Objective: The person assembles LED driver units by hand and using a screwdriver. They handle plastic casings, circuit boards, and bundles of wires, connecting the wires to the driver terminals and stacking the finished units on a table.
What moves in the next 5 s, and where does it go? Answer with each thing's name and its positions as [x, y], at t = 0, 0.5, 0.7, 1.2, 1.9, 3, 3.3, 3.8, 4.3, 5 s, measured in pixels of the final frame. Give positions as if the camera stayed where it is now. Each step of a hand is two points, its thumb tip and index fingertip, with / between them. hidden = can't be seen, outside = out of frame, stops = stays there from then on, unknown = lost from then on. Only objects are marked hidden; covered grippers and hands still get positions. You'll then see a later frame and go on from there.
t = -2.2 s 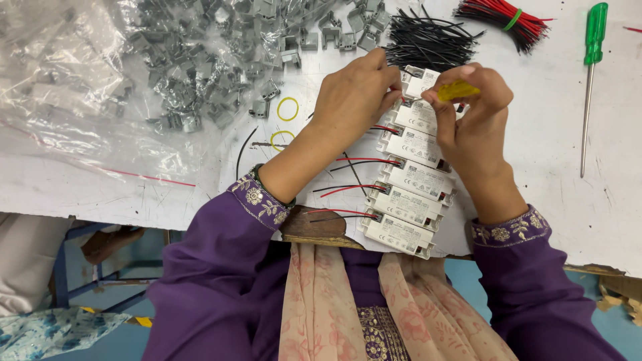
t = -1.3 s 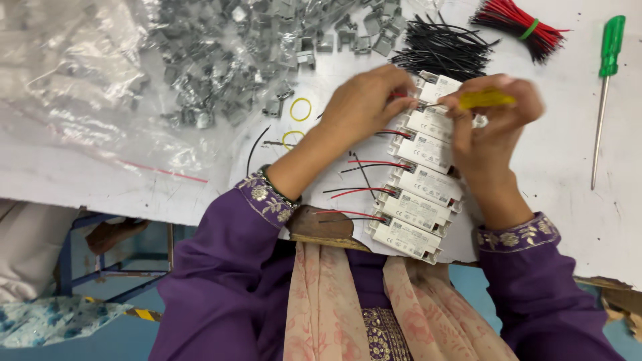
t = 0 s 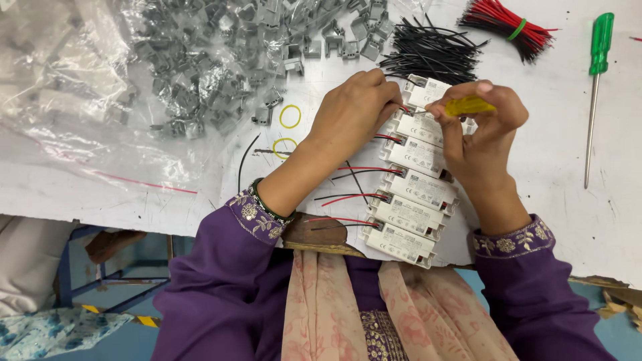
yellow-handled screwdriver: [453, 107] [453, 101] [454, 100] [460, 92] [446, 96] [526, 177] stops
white LED driver: [400, 245] [400, 245] [400, 245] [400, 245] [400, 245] [400, 245] [400, 245] [400, 245] [382, 242] [375, 255]
white LED driver: [407, 217] [407, 217] [407, 217] [407, 217] [407, 217] [407, 217] [407, 217] [407, 217] [391, 216] [388, 228]
white LED driver: [419, 190] [419, 190] [419, 190] [419, 190] [419, 190] [419, 190] [419, 190] [419, 190] [404, 190] [402, 202]
short black wire: [402, 111] [404, 107] [407, 107] [411, 99] [408, 102] [361, 94] stops
left hand: [395, 107]/[393, 103] [399, 107]/[394, 102] [398, 107]/[395, 102] [397, 107]/[402, 99] [397, 103]/[407, 89] [229, 171]/[218, 159] [333, 250]/[325, 230] [301, 233]/[292, 214] [300, 224]/[292, 208] [303, 215]/[297, 203]
right hand: [443, 105]/[481, 91] [441, 110]/[475, 97] [440, 110]/[476, 97] [446, 103]/[482, 91] [434, 106]/[464, 94] [531, 126]/[577, 81] [426, 181]/[461, 120] [399, 247]/[436, 163] [391, 232]/[433, 167] [379, 241]/[418, 167]

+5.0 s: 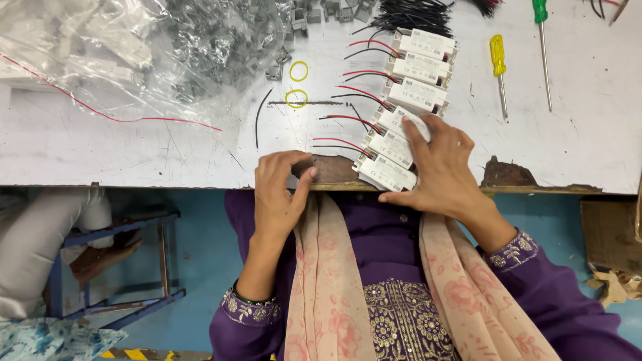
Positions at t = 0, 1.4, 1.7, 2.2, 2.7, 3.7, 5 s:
banded bundle of red and black wires: [485, 4] [485, 4] [485, 4] outside [425, 68] [399, 167] [493, 6]
white LED driver: [386, 174] [396, 162] stops
white LED driver: [394, 149] [402, 136] stops
white LED driver: [403, 124] [403, 109] stops
left hand: [313, 170]/[307, 157] [253, 90]/[245, 79] [262, 118]/[258, 109] [334, 100]/[324, 75] [406, 68]/[397, 52] [382, 157]/[367, 145] [302, 124]/[293, 116]
right hand: [383, 200]/[409, 121] [515, 79]/[518, 68] [504, 2]/outside [478, 5]/outside [419, 86]/[427, 56] [412, 189]/[426, 158] [495, 81]/[514, 64]

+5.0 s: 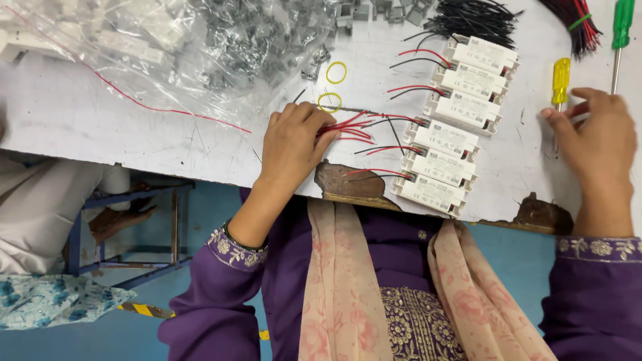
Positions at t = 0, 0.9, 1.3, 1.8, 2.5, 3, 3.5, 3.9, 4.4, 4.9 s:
yellow-handled screwdriver: [559, 101] outside outside outside [638, 107] outside [532, 5] [525, 10] [508, 26] [515, 32]
small bunch of red wires: [343, 128] [360, 133] stops
short red wire: hidden hidden [369, 126] [362, 127] [377, 102] [448, 46] [442, 65] [443, 72] stops
left hand: [338, 135]/[331, 126] [384, 119]/[379, 114] [363, 127]/[358, 124] [348, 133]/[343, 130] [363, 111]/[363, 104] [436, 40]/[448, 37] [439, 58]/[434, 55] [441, 66]/[433, 64] [442, 70]/[433, 70] [447, 69]/[439, 64]
right hand: [552, 112]/[578, 97] [596, 110]/outside [594, 99]/outside [624, 111]/outside [586, 103]/outside [564, 33]/outside [490, 56]/[559, 23] [489, 59]/[559, 26] [481, 58]/[524, 35] [489, 51]/[542, 33]

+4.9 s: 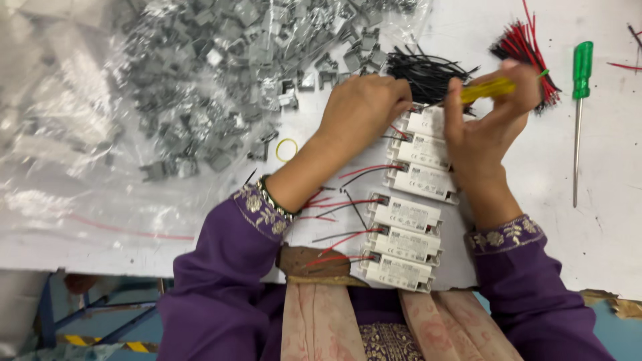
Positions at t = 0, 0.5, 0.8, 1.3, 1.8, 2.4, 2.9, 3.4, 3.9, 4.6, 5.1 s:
yellow-handled screwdriver: [471, 94] [589, 76] [576, 162] [561, 211] [562, 212] [521, 179] stops
short red wire: [409, 108] [377, 90] stops
handful of grey plastic caps: hidden hidden hidden hidden hidden [144, 78] [113, 186] [318, 255] [331, 264] [290, 208] [299, 146]
grey plastic cap: hidden hidden hidden hidden hidden hidden hidden [334, 259] [363, 290] [420, 255] [419, 252]
left hand: [411, 103]/[402, 97] [353, 80]/[343, 50] [181, 203]/[195, 156] [178, 140]/[150, 112] [240, 132]/[207, 84] [158, 72]/[162, 54] [70, 182]/[68, 165] [295, 233]/[314, 218] [307, 237]/[324, 225] [276, 183]/[294, 171] [314, 157]/[313, 137]
right hand: [454, 82]/[508, 71] [613, 38]/[625, 24] [595, 132]/[608, 116] [560, 180]/[622, 166] [563, 179]/[621, 162] [572, 160]/[634, 141] [603, 173]/[608, 171] [332, 306]/[323, 294] [352, 283]/[348, 282] [438, 271]/[426, 263] [434, 256]/[427, 251]

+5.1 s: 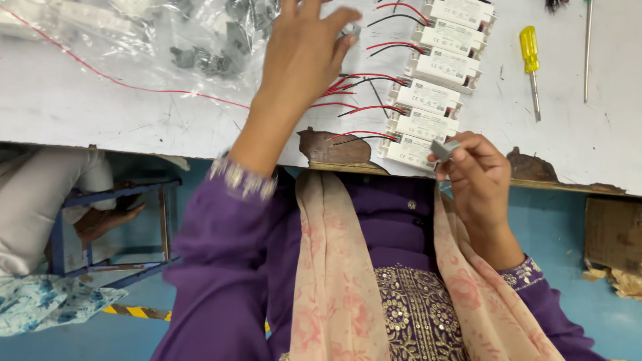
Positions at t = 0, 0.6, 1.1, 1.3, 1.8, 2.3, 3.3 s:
white LED driver: [411, 153] [411, 153] [411, 153] [411, 153] [427, 167] [427, 168] [442, 168]
handful of grey plastic caps: [346, 32] [335, 45] stops
grey plastic cap: [444, 149] [418, 157] [420, 167] [440, 144] [437, 158] [424, 159] [453, 149]
left hand: [356, 50]/[359, 26] [408, 171]/[404, 164] [411, 184]/[407, 170] [395, 164]/[393, 148] [401, 165]/[399, 158] [401, 165]/[400, 158] [426, 156]/[423, 144]
right hand: [459, 150]/[452, 149] [420, 166]/[426, 148] [421, 176]/[427, 152] [437, 156]/[441, 133] [432, 169]/[432, 145] [422, 170]/[419, 147] [451, 154]/[455, 136]

